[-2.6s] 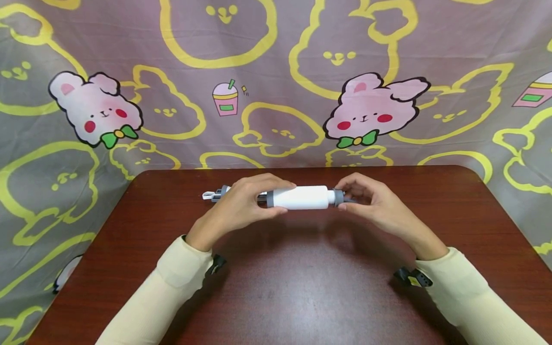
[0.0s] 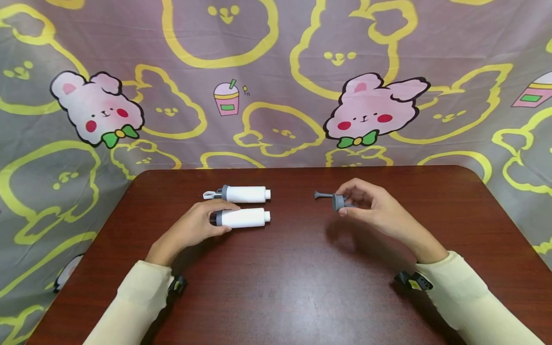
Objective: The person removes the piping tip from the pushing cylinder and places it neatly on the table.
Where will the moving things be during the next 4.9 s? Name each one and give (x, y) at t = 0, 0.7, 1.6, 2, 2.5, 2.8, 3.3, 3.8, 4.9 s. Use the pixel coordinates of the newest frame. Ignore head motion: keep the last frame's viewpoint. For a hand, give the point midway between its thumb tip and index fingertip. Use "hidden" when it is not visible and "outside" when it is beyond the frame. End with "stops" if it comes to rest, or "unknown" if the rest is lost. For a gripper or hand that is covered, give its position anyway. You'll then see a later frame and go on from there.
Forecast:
left hand: (234, 220) (232, 218) (233, 218) (232, 219) (230, 218) (230, 217) (233, 216) (251, 216) (305, 211)

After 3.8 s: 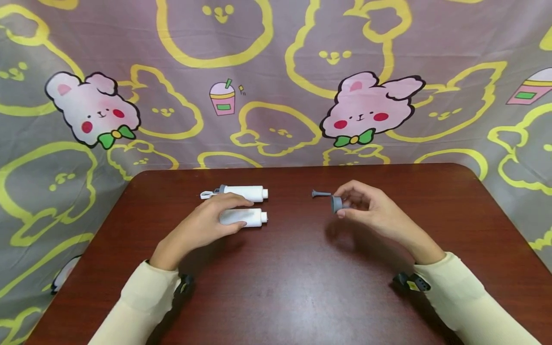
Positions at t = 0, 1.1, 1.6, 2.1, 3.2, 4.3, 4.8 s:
narrow gray piping tip: (347, 205) (342, 207) (340, 206) (337, 205) (336, 207) stops
left hand: (248, 216) (302, 210) (315, 207) (324, 206) stops

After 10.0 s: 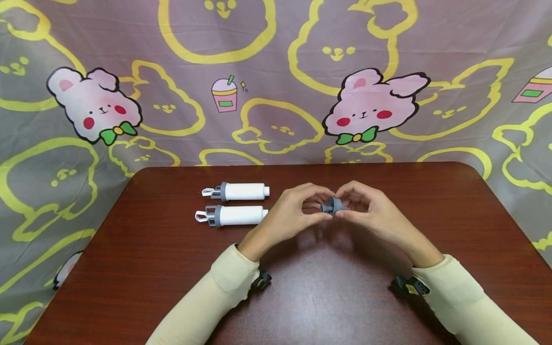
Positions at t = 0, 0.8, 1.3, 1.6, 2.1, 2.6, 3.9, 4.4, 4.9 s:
gray coupler ring: (336, 205) (340, 205) (342, 207) (343, 207) (345, 206) (348, 205) (351, 206) stops
left hand: (333, 208) (329, 209) (328, 211) (328, 211) (326, 208) (324, 208) (322, 213) stops
right hand: (336, 206) (339, 207) (340, 208) (342, 208) (343, 207) (347, 204) (351, 207) (352, 210) (353, 211)

